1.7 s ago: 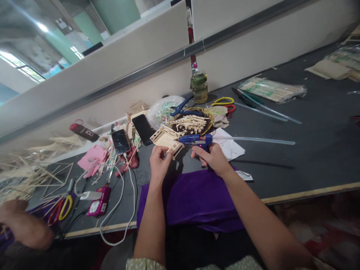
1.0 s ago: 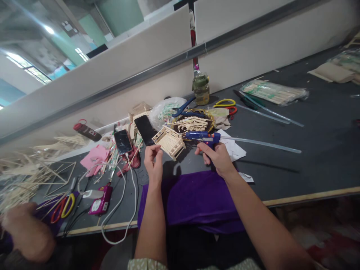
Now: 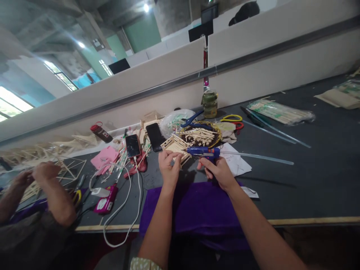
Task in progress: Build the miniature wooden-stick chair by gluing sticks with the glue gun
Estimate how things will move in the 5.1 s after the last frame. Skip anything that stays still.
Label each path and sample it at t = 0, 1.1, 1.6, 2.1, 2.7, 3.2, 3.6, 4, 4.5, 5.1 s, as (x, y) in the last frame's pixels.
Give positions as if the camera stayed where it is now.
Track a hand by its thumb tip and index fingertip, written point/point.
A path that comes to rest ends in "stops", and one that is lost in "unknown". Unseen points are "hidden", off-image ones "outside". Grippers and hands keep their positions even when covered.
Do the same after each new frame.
blue hot glue gun: (208, 153) (220, 153) (244, 154) (240, 155) (239, 158) stops
left hand: (181, 155)/(180, 155) (185, 166)/(184, 167) (185, 171)/(188, 173) (173, 172)/(176, 176) (162, 170)/(163, 171) (173, 173)/(177, 173) (178, 163)/(183, 169) (177, 166)/(178, 169) (179, 170)/(181, 174) (173, 168)/(174, 177)
right hand: (200, 159)/(200, 167) (212, 151)/(210, 155) (237, 159)/(239, 168) (236, 157)/(247, 168) (181, 165)/(187, 162) (182, 165)/(185, 172) (180, 170)/(181, 174) (182, 162)/(187, 171) (178, 164)/(180, 169) (186, 164)/(185, 165)

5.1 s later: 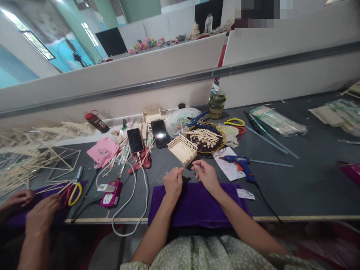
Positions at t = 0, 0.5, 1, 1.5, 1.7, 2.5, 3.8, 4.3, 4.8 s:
miniature wooden-stick chair: (183, 150) (182, 150) (176, 154) (173, 152) (174, 153) stops
left hand: (181, 169)/(182, 177) (168, 154)/(165, 147) (166, 160)/(164, 155) (162, 160)/(160, 155) (162, 160)/(160, 155) (169, 167)/(168, 159) (162, 165)/(163, 165) (156, 163)/(157, 160) (152, 166)/(158, 169)
right hand: (195, 166)/(193, 166) (192, 170)/(196, 156) (188, 167)/(193, 152) (184, 159)/(187, 151) (185, 158)/(187, 152) (188, 161)/(190, 157) (187, 163)/(189, 161) (191, 162)/(190, 158) (200, 159)/(196, 158)

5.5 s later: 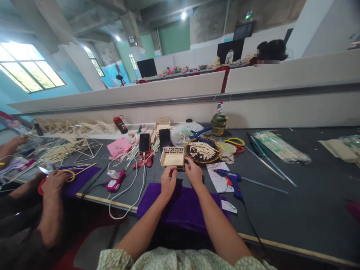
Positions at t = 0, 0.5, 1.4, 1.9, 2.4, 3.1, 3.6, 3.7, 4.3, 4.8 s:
left hand: (175, 170)/(177, 168) (175, 175)/(178, 173) (171, 170)/(169, 169) (173, 165)/(172, 163) (173, 163)/(172, 159) (168, 161)/(168, 157) (164, 160)/(165, 155) (164, 160)/(165, 155) (167, 163)/(168, 158) (169, 164)/(170, 158)
right hand: (186, 164)/(185, 160) (191, 161)/(189, 167) (192, 163)/(192, 161) (191, 163)/(190, 161) (190, 163)/(189, 162) (189, 163)/(189, 163) (188, 163)/(188, 163) (188, 164)/(187, 163) (179, 167)/(178, 169) (177, 168)/(179, 171)

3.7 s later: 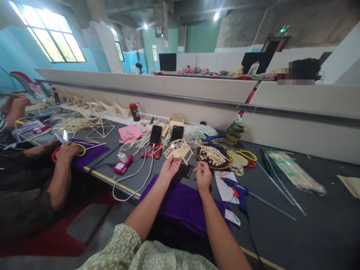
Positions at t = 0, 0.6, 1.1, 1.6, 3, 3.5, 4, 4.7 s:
miniature wooden-stick chair: (179, 151) (180, 153) (182, 155) (182, 156) (180, 156) (179, 159) (180, 162) (184, 165)
left hand: (174, 155)/(175, 150) (177, 159)/(178, 154) (178, 160)/(180, 155) (178, 160)/(180, 156) (177, 161)/(181, 158) (178, 161)/(183, 155) (181, 165)/(186, 160) (183, 168)/(186, 164)
right hand: (199, 164)/(197, 164) (190, 165)/(188, 167) (188, 166)/(188, 169) (187, 167)/(188, 171) (195, 161)/(194, 159) (192, 167)/(191, 164) (189, 170)/(183, 163) (195, 165)/(192, 161)

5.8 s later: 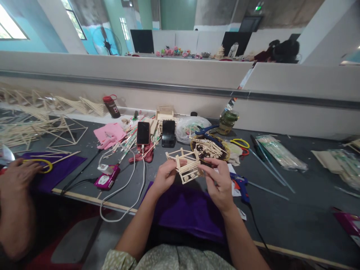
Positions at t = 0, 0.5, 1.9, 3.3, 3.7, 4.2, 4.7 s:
miniature wooden-stick chair: (184, 165) (184, 165) (187, 164) (191, 155) (188, 159) stops
left hand: (178, 169)/(187, 166) (177, 169)/(188, 165) (177, 169)/(189, 164) (162, 157)/(164, 156) (176, 164)/(176, 164) (178, 165)/(177, 162) (180, 166)/(178, 161)
right hand: (208, 173)/(199, 165) (207, 175)/(193, 165) (209, 156)/(207, 163) (201, 169)/(215, 147) (191, 179)/(213, 160) (189, 185)/(211, 167) (190, 185)/(213, 165)

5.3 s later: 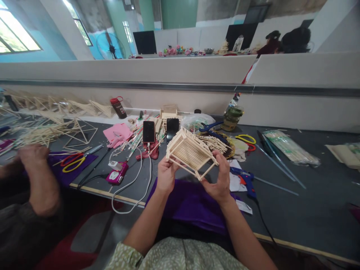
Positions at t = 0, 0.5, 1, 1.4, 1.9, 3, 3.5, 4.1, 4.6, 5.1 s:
miniature wooden-stick chair: (191, 154) (193, 154) (195, 161) (187, 161) (183, 162) (184, 158) (186, 159) (186, 158) (187, 160) (186, 161)
left hand: (183, 160)/(179, 154) (184, 162)/(183, 153) (193, 172)/(186, 162) (185, 170)/(179, 165) (182, 169)/(178, 161) (181, 166)/(177, 160) (183, 167)/(179, 161) (184, 167)/(179, 160) (185, 169)/(179, 161) (186, 172)/(179, 161)
right hand: (201, 174)/(218, 157) (200, 175)/(218, 157) (204, 181)/(221, 168) (208, 178)/(204, 173) (201, 179)/(199, 183) (202, 179)/(198, 177) (203, 178)/(201, 176) (207, 167)/(206, 162) (205, 170)/(203, 166) (205, 170)/(202, 168)

